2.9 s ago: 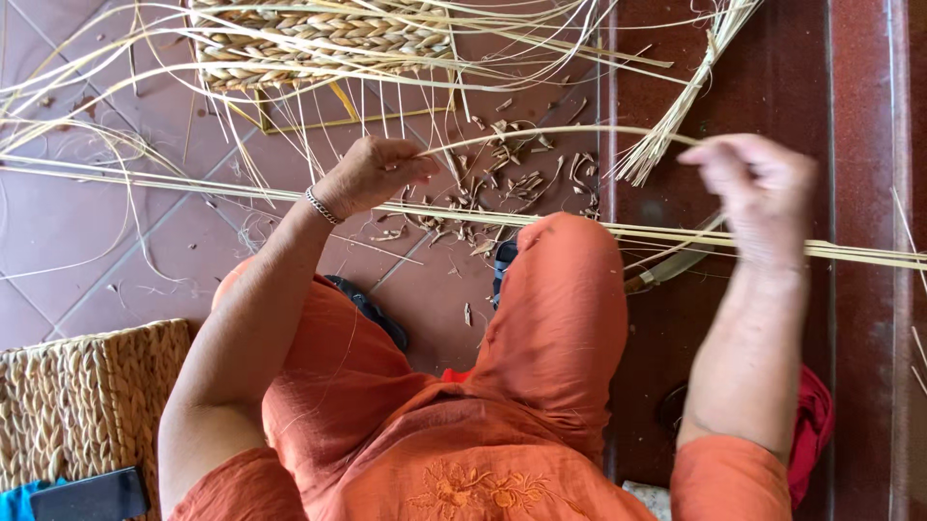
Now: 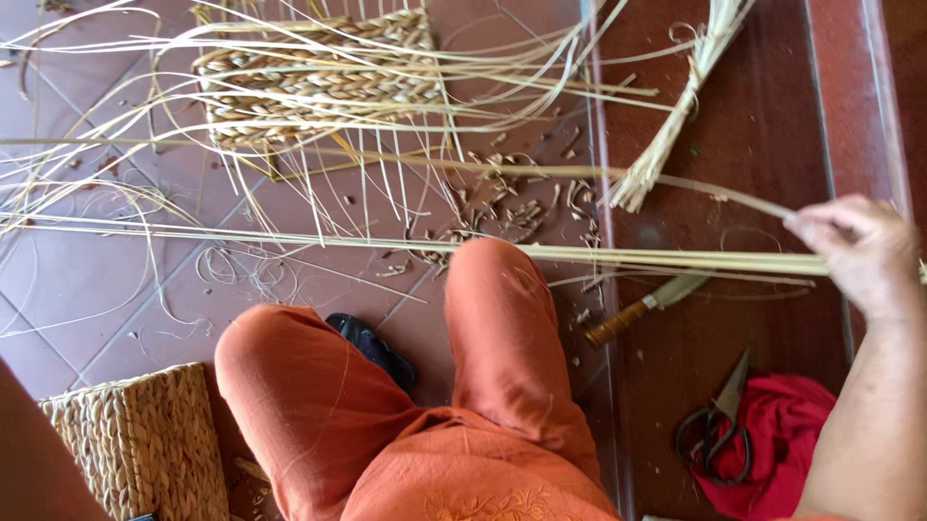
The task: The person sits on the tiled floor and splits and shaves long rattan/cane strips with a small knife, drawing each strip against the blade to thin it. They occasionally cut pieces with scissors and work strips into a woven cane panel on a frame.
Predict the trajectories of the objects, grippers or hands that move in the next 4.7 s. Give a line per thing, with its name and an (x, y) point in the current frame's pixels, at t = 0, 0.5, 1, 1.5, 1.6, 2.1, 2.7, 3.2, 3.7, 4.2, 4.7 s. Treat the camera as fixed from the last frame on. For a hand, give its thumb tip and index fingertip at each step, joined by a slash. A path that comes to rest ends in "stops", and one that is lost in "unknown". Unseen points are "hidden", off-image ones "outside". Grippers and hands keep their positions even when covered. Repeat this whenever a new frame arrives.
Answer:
thin split cane strip: (579, 172) outside outside hidden hidden hidden hidden hidden hidden hidden hidden
loose bunch of curling cane strips: (333, 75) (333, 75) (333, 75) (333, 75) (333, 75) (333, 75) (332, 115) (338, 112) (317, 115) (360, 57) (372, 75)
right hand: (798, 220)/(803, 219) (689, 79)/(688, 80) outside (499, 121)/(498, 116) (491, 147)/(488, 140) (526, 197)/(521, 199) (556, 275)/(551, 269) (488, 202)/(512, 158) (425, 215)/(426, 172) outside (531, 60)/(532, 49)

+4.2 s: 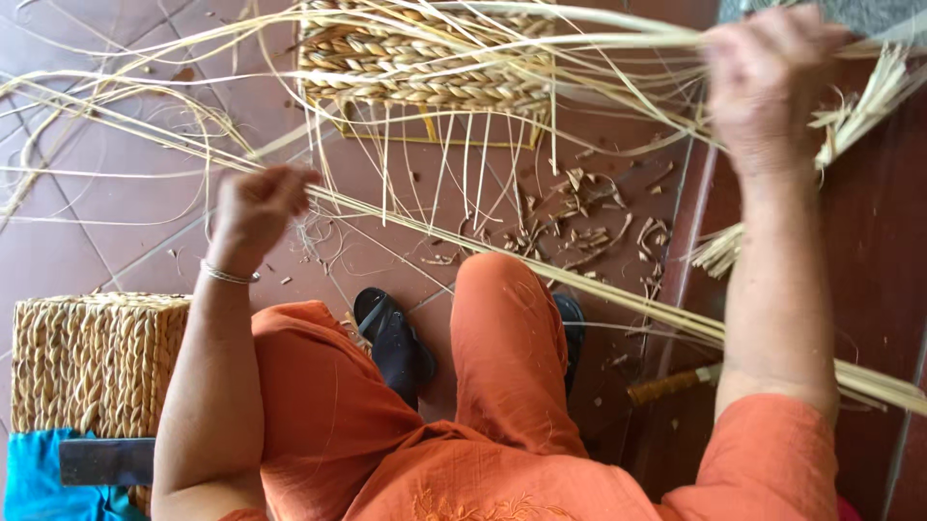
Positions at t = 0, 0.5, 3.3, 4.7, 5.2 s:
woven panel on yellow frame: (426, 58) (426, 58) (426, 58) (426, 58) outside
bunch of long straight cane strips: (471, 245) (471, 245) (570, 309) (507, 198) (450, 160)
loose bunch of curling cane strips: (463, 52) (470, 71) hidden outside outside
left hand: (306, 179)/(317, 181) (417, 296)/(424, 266) (241, 295)/(231, 267) (428, 180)/(424, 161) (480, 26)/(464, 5)
right hand: (712, 29)/(705, 45) (661, 122)/(666, 109) (651, 344)/(666, 323) (627, 225)/(629, 224) (622, 205)/(628, 198)

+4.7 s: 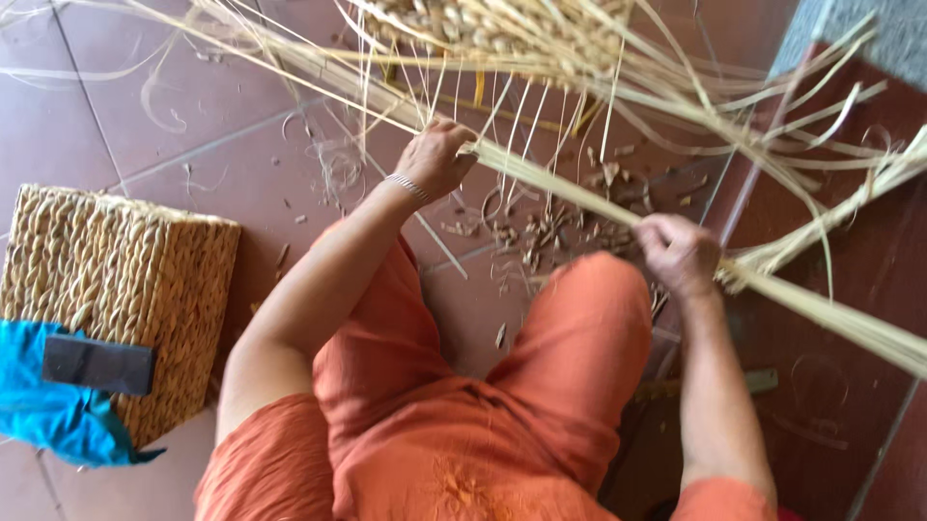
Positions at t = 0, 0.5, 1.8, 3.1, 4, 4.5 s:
woven panel on yellow frame: (495, 29) outside (507, 49) stops
long flat cane strip: hidden hidden (602, 246) (516, 356) (400, 361) (395, 362)
bunch of long straight cane strips: (543, 179) (495, 134) (648, 247) (569, 276) stops
left hand: (482, 150)/(481, 134) (545, 24)/(533, 1) (574, 236)/(579, 216) (392, 219)/(389, 217) (582, 401)/(579, 393) (588, 410)/(595, 403)
right hand: (640, 221)/(641, 220) (637, 205)/(643, 200) (656, 273)/(665, 276) (636, 402)/(635, 392) (627, 466)/(626, 457) outside

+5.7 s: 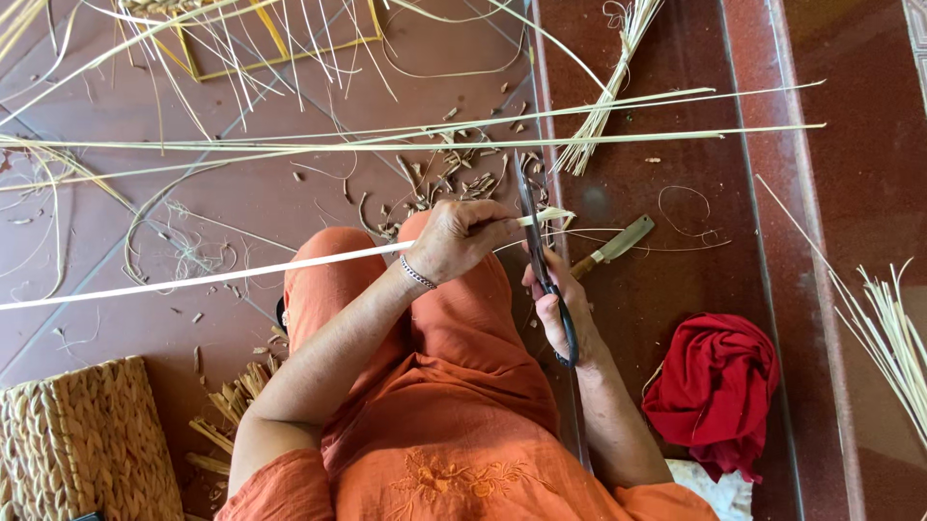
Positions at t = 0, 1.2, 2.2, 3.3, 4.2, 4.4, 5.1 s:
black scissors: (540, 263) (544, 282) (632, 296) (647, 329) stops
long flat cane strip: (246, 274) (261, 276) (269, 277) (296, 272) (332, 245) (338, 250) (330, 258)
thin cane offcuts: (623, 239) (623, 239) (623, 239) (629, 234) (710, 246) (714, 258) (713, 214)
left hand: (512, 228)/(511, 221) (518, 245)/(520, 239) (510, 257)/(511, 250) (465, 245)/(472, 239) (467, 234)/(469, 228) (470, 235)/(471, 230) (473, 241)/(475, 233)
right hand: (550, 303)/(530, 247) (522, 290)/(530, 276) (603, 295)/(640, 284) (547, 220)/(547, 226) (691, 244)/(690, 236) (697, 260)/(693, 251) (718, 242)/(714, 243)

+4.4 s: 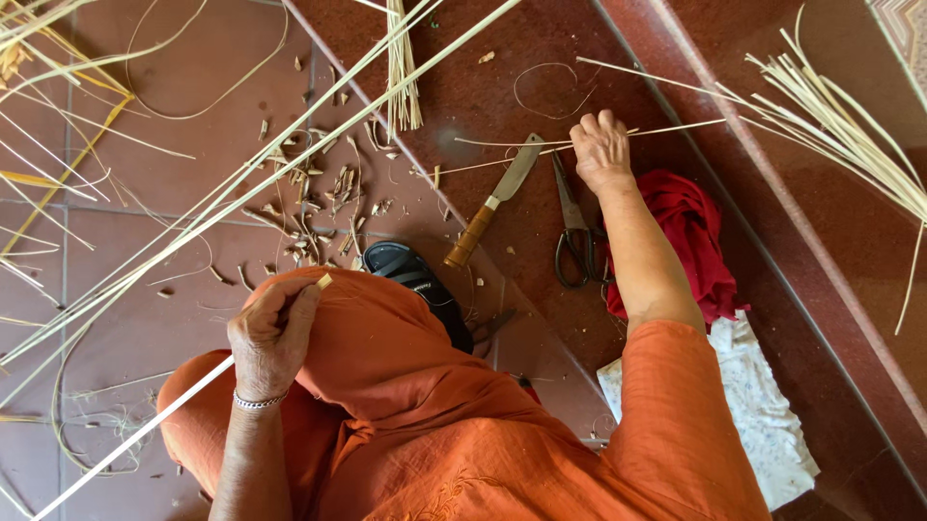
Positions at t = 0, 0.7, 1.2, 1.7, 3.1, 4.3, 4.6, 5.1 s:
wooden-handled knife: (494, 201) (494, 201) (494, 201) (494, 201) (404, 291) (389, 316) (389, 317) (385, 323)
long flat cane strip: (159, 420) (151, 438) (206, 410) (209, 415) (79, 461) (97, 452) (87, 454) (86, 458)
thin cane offcuts: (579, 142) (553, 93) (716, 69) (922, 215) hidden hidden hidden hidden
left hand: (311, 287)/(309, 280) (314, 294)/(311, 285) (308, 305)/(310, 287) (322, 304)/(322, 288) (312, 295)/(322, 281) (330, 316)/(338, 312) (325, 322)/(335, 316) (331, 329)/(335, 327)
right hand: (579, 136)/(571, 130) (586, 108)/(583, 112) (773, 121)/(765, 110) (829, 162)/(834, 141) (398, 322)/(377, 273) (395, 318)/(334, 302) (395, 323)/(329, 305) (395, 349)/(337, 315)

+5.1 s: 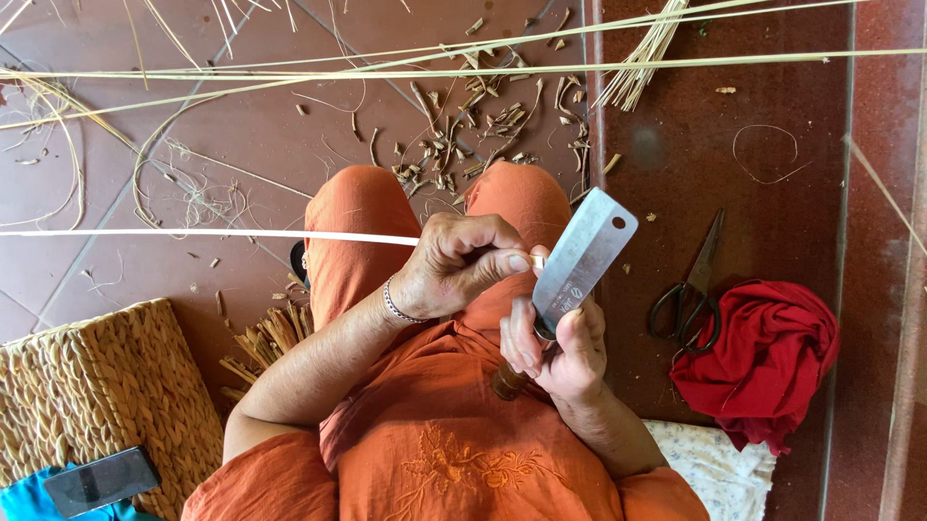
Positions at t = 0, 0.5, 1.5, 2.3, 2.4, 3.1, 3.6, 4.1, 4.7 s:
wooden-handled knife: (562, 287) (568, 291) (574, 294) (567, 284) (567, 284) (581, 292) (598, 298) (588, 306) (584, 294)
long flat cane strip: (268, 233) (268, 235) (289, 256) (301, 243) (302, 243) (301, 238) (312, 249) (319, 241) (323, 241)
left hand: (524, 263)/(518, 261) (532, 275)/(530, 267) (533, 284)/(536, 267) (527, 271)/(522, 272) (527, 272)/(520, 274) (506, 275)/(508, 277) (518, 271)/(518, 267) (520, 276)/(512, 277) (540, 275)/(533, 273)
right hand: (585, 319)/(540, 254) (590, 325)/(542, 258) (613, 301)/(543, 263) (598, 274)/(528, 260) (597, 273)/(530, 259) (629, 299)/(554, 255) (636, 289)/(557, 259) (622, 292)/(549, 265) (615, 290)/(544, 267)

